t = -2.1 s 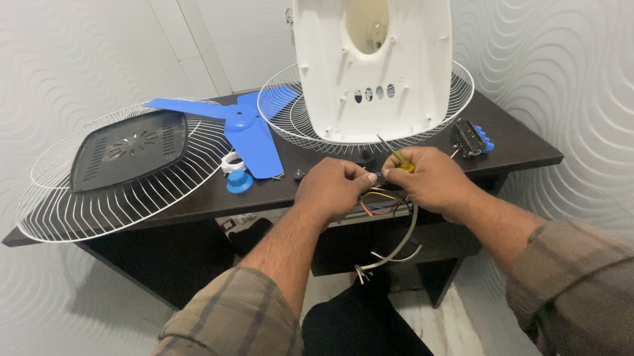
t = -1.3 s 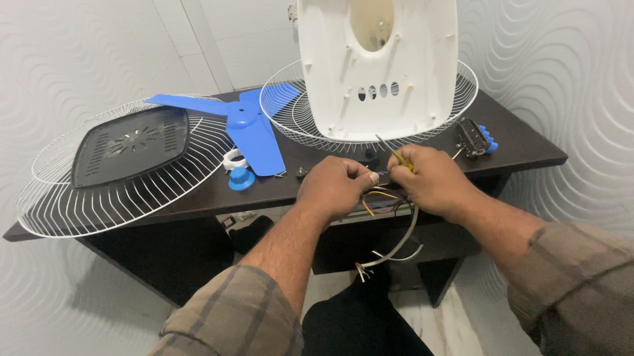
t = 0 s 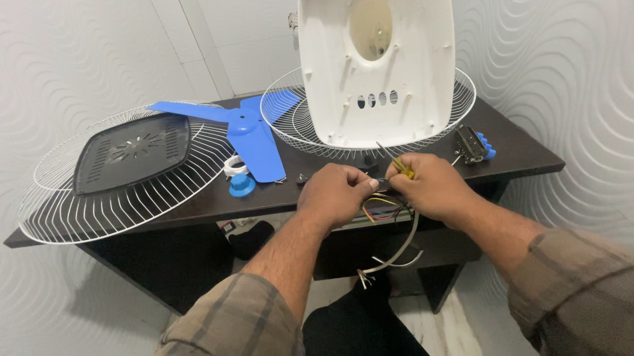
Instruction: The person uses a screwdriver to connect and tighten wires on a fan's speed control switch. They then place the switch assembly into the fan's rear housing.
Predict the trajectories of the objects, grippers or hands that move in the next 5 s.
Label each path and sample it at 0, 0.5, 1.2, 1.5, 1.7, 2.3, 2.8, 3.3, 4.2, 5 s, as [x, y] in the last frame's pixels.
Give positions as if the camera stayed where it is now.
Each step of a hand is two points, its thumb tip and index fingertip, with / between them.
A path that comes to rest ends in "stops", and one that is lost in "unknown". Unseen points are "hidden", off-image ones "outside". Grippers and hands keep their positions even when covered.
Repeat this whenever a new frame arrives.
right hand: [392, 180]/[390, 185] [388, 177]/[392, 181] [388, 180]/[391, 186] [388, 177]/[393, 184] [392, 177]/[395, 180] [388, 179]/[392, 184] [388, 176]/[391, 183] [396, 178]/[393, 183] [387, 185]/[391, 175] [393, 181]/[394, 172]

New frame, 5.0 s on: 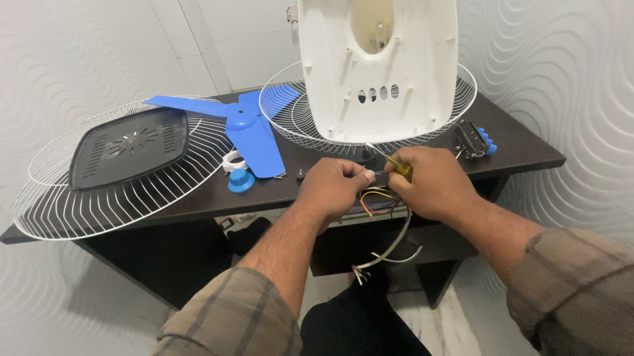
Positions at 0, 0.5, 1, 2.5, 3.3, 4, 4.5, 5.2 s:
yellow-handled screwdriver: [391, 160] [386, 164] [386, 161] [397, 154] [400, 170] [405, 168] stops
left hand: [372, 176]/[368, 187] [373, 175]/[367, 188] [373, 176]/[368, 186] [373, 174]/[368, 185] [360, 179]/[355, 182] [344, 161]/[344, 167] [341, 179]/[334, 174] [359, 202]/[355, 214]
right hand: [392, 178]/[393, 168] [386, 178]/[389, 168] [385, 174]/[388, 169] [391, 175]/[390, 170] [389, 177]/[396, 176] [375, 189]/[394, 176] stops

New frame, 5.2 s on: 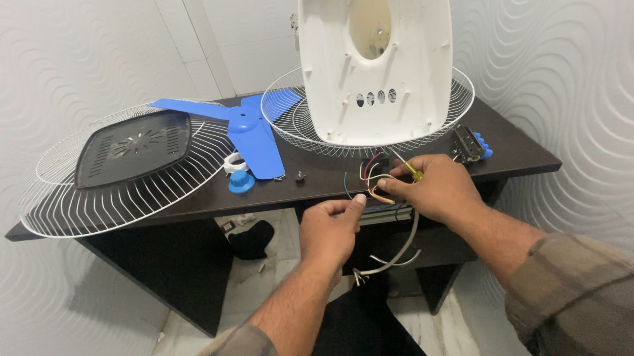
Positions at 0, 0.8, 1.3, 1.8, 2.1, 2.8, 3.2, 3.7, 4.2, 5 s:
yellow-handled screwdriver: [409, 167] [408, 166] [409, 165] [410, 167] [411, 168] [405, 159] [399, 164] [399, 167] [395, 161] [394, 161]
left hand: [361, 202]/[357, 215] [370, 186]/[361, 182] [372, 181]/[363, 181] [370, 184]/[359, 183] [369, 183]/[361, 182] [369, 188]/[362, 184] stops
right hand: [380, 188]/[398, 179] [383, 188]/[397, 180] [384, 187]/[401, 182] [385, 194]/[401, 180] [383, 196]/[399, 177] [390, 175]/[394, 169] [388, 182]/[391, 177] [387, 180]/[390, 178] stops

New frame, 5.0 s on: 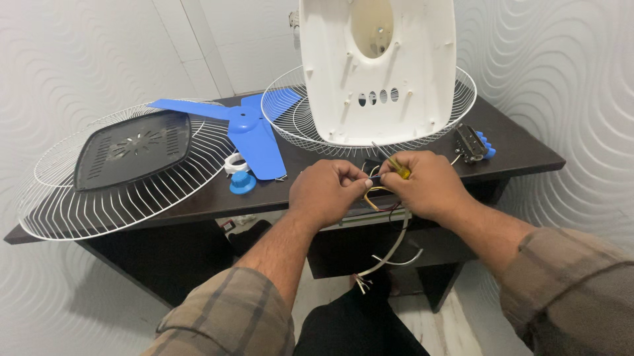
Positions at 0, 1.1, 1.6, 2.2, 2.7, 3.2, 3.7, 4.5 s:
left hand: [370, 186]/[363, 186] [366, 184]/[359, 185] [368, 184]/[361, 187] [366, 182]/[360, 187] [364, 181]/[360, 187] [365, 179]/[360, 184] [362, 179]/[358, 187] [356, 169]/[351, 174]
right hand: [383, 178]/[385, 177] [389, 184]/[388, 182] [385, 182]/[389, 185] [383, 182]/[388, 176] [383, 178]/[388, 180] [380, 180]/[386, 174] [381, 177]/[387, 177] [377, 194]/[387, 169]

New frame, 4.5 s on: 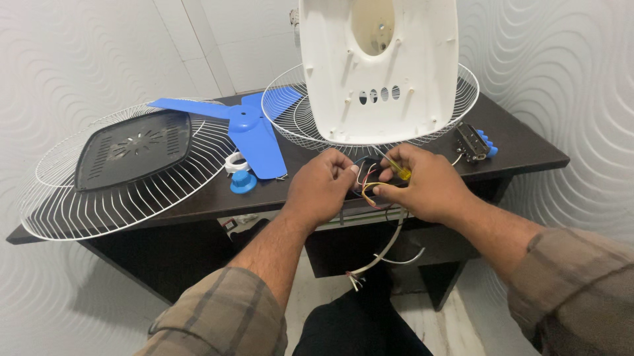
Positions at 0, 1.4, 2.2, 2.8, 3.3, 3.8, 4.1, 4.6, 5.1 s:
left hand: [356, 168]/[351, 173] [365, 182]/[353, 183] [368, 185]/[362, 178] stops
right hand: [377, 193]/[388, 167] [382, 185]/[383, 168] [379, 179]/[385, 178] [384, 178]/[388, 178] stops

